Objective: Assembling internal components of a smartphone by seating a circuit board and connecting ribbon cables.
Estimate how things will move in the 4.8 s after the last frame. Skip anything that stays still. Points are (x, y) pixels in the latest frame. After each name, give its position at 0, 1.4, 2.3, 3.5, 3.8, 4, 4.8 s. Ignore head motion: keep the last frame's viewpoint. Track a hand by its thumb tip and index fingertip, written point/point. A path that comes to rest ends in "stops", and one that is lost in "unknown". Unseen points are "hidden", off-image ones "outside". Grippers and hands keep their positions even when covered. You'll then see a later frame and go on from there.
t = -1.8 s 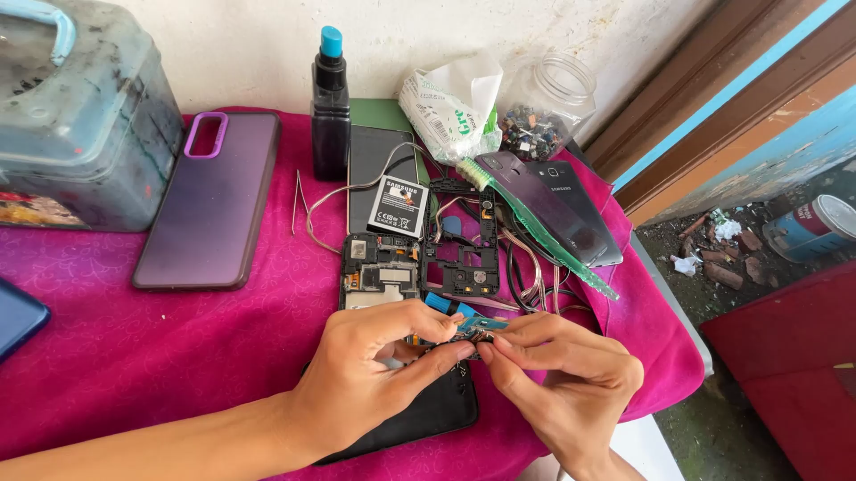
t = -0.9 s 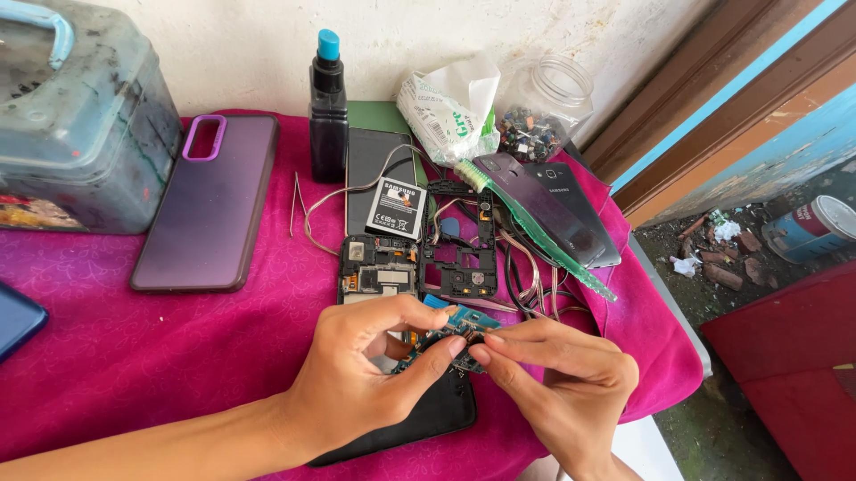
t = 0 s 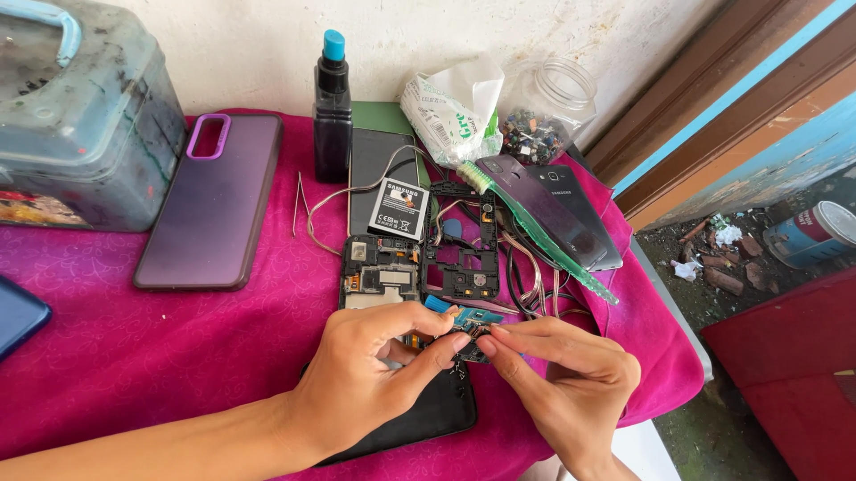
blue phone circuit board: (463, 330) (451, 325) (455, 324) (437, 294) (418, 214) (386, 192) (455, 337)
left hand: (459, 345)/(450, 338) (456, 325)/(458, 316) (461, 330)/(466, 319) (441, 291)/(448, 280) (413, 196)/(424, 193) (379, 170)/(391, 169) (462, 348)/(470, 295)
right hand: (481, 340)/(495, 333) (472, 344)/(485, 343) (471, 342)/(501, 325) (495, 325)/(499, 298) (489, 278)/(492, 270) (495, 214)/(499, 213) (413, 196)/(410, 186)

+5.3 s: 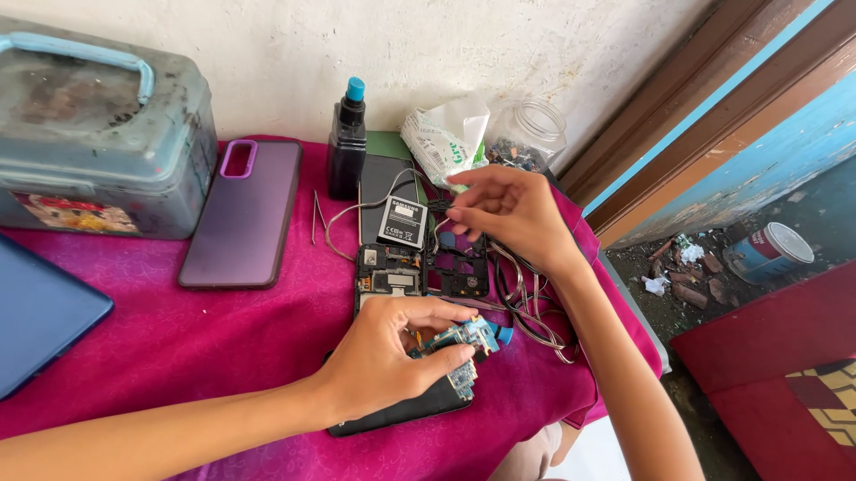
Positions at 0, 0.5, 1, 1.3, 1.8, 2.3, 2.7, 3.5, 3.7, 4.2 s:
small part with orange ribbon cable: (451, 211) (503, 307) (474, 315) stops
right hand: (450, 214)/(446, 187) (506, 306)/(512, 297) (476, 319)/(485, 317) (473, 316)/(482, 318) (468, 312)/(477, 319) (469, 317)/(475, 310) (472, 318)/(476, 316) (471, 329)/(477, 327) (474, 325)/(480, 326) (472, 324)/(481, 337)

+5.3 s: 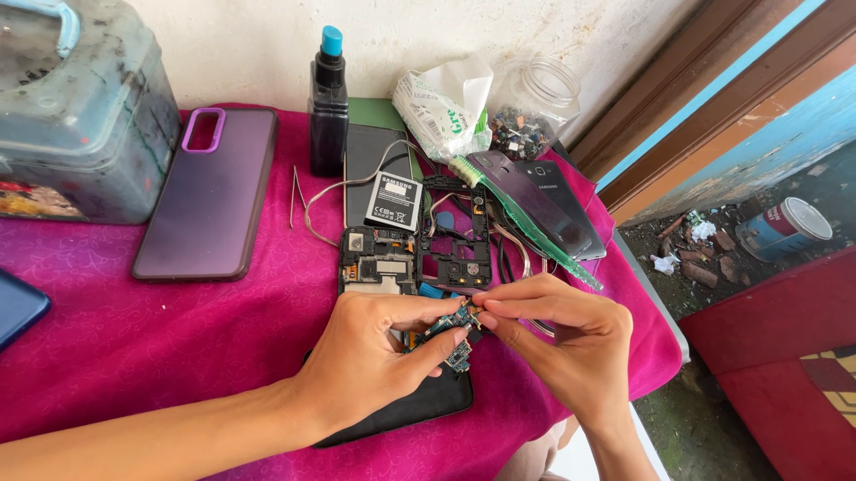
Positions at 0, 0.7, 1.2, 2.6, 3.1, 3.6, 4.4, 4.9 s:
left hand: (462, 338)/(471, 308) (460, 331)/(474, 309) (461, 330)/(472, 299) (462, 331)/(471, 307) (462, 331)/(471, 307) (462, 330)/(470, 306) (456, 321)/(470, 298) (459, 323)/(469, 301)
right hand: (479, 321)/(486, 307) (499, 308)/(494, 309) (498, 324)/(481, 321) (495, 333)/(479, 329) (496, 329)/(478, 325) (480, 329)/(471, 326) (477, 317)/(473, 318) (467, 312)/(478, 278)

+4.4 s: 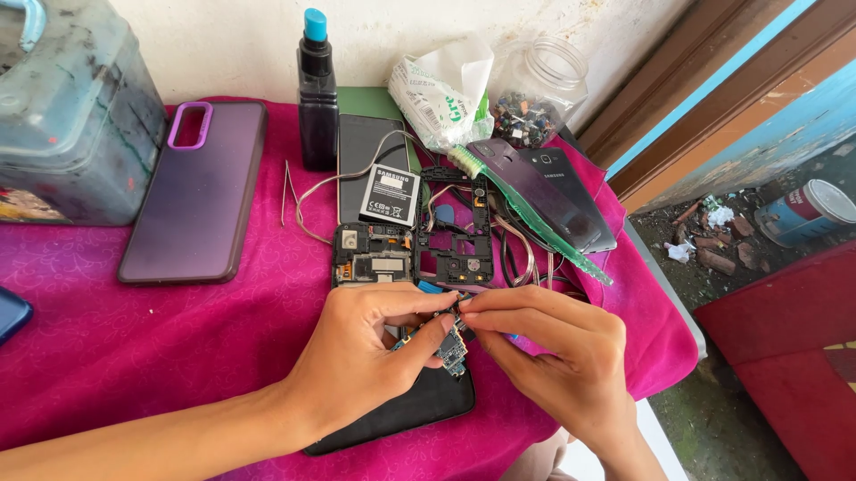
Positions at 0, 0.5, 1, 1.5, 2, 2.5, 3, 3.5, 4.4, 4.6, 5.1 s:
left hand: (454, 324)/(469, 299) (456, 326)/(468, 302) (452, 326)/(465, 304) (449, 317)/(467, 298) (446, 311)/(451, 298) (441, 310)/(446, 300) (445, 314)/(449, 301) (452, 313)/(457, 306) (445, 317)/(453, 314) (446, 321)/(456, 317) (456, 326)/(459, 331)
right hand: (475, 320)/(471, 322) (465, 315)/(475, 280) (459, 318)/(480, 271) (458, 318)/(478, 287) (471, 315)/(470, 292) (463, 317)/(465, 292) (459, 311)/(463, 289) (467, 311)/(465, 296) (452, 344)/(457, 302) (453, 342)/(458, 308) (452, 345)/(458, 333)

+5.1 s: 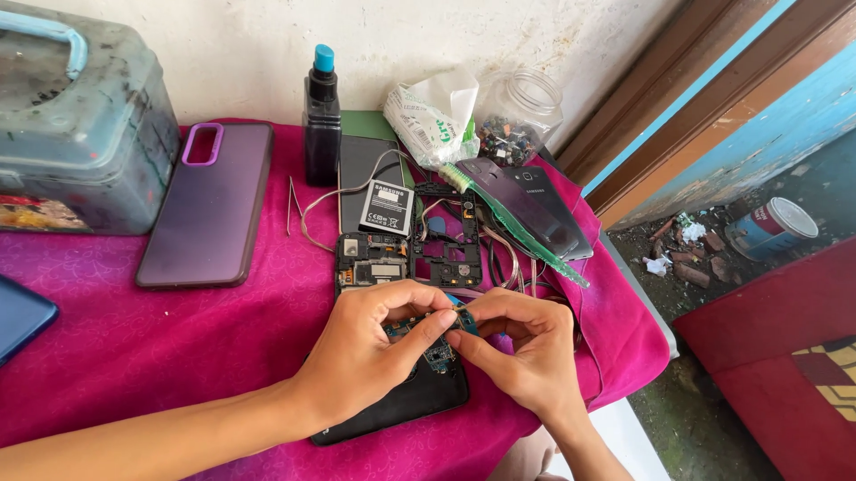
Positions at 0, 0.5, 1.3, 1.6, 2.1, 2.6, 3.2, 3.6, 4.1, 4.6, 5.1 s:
blue phone circuit board: (439, 342) (439, 342) (435, 290) (426, 258) (444, 276) (492, 298) (490, 307) (492, 311) (476, 321) (465, 337) (452, 365)
small black camera module: hidden hidden hidden (444, 253) hidden hidden hidden hidden outside stops
left hand: (453, 315)/(455, 320) (452, 315)/(456, 318) (436, 257)/(444, 262) (423, 221)/(428, 228) (451, 226)/(456, 230) (378, 214)/(359, 174) (366, 314)/(319, 260) (373, 317)/(320, 254) (388, 319)/(314, 239) (463, 339)/(438, 259) (460, 360)/(466, 316)
right hand: (448, 336)/(454, 324) (449, 333)/(458, 330) (483, 307)/(473, 273) (462, 255)/(460, 211) (458, 232)/(467, 217) (528, 270)/(526, 261) (530, 282)/(529, 277) (525, 283)/(526, 282) (498, 288)/(519, 305) (484, 292)/(494, 305) (470, 329)/(467, 305)

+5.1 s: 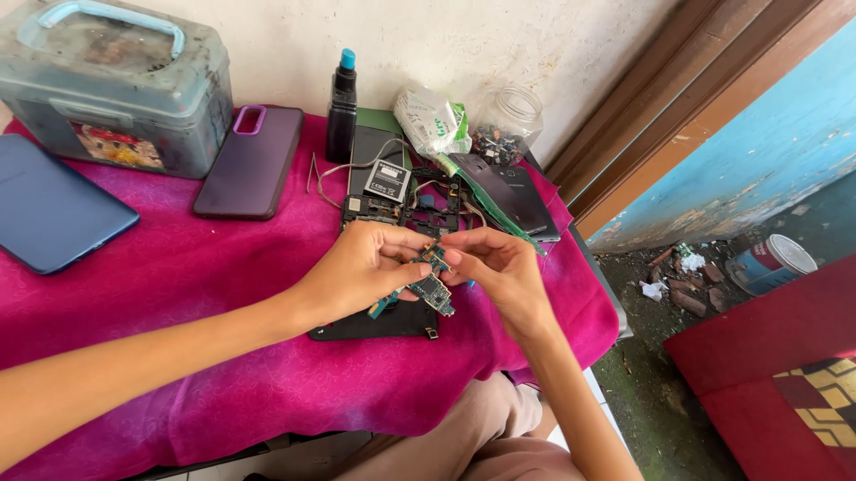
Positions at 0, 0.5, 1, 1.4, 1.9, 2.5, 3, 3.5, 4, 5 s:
blue phone circuit board: (427, 283) (397, 272) (398, 270) (404, 273) stops
small black camera module: (431, 333) (426, 328) (443, 277) (430, 256) (410, 254) stops
left hand: (431, 272)/(441, 246) (402, 259)/(405, 235) (397, 257)/(399, 233) (403, 264)/(407, 242) (402, 266)/(405, 242) (404, 266)/(405, 245) (405, 269)/(409, 249) stops
right hand: (444, 257)/(445, 243) (428, 347)/(424, 329) (458, 283)/(457, 273) (444, 270)/(448, 255) (427, 271)/(436, 254) (423, 273)/(433, 258) (425, 277)/(435, 261) (425, 276)/(435, 260) (423, 275)/(433, 259) (416, 276)/(429, 261)

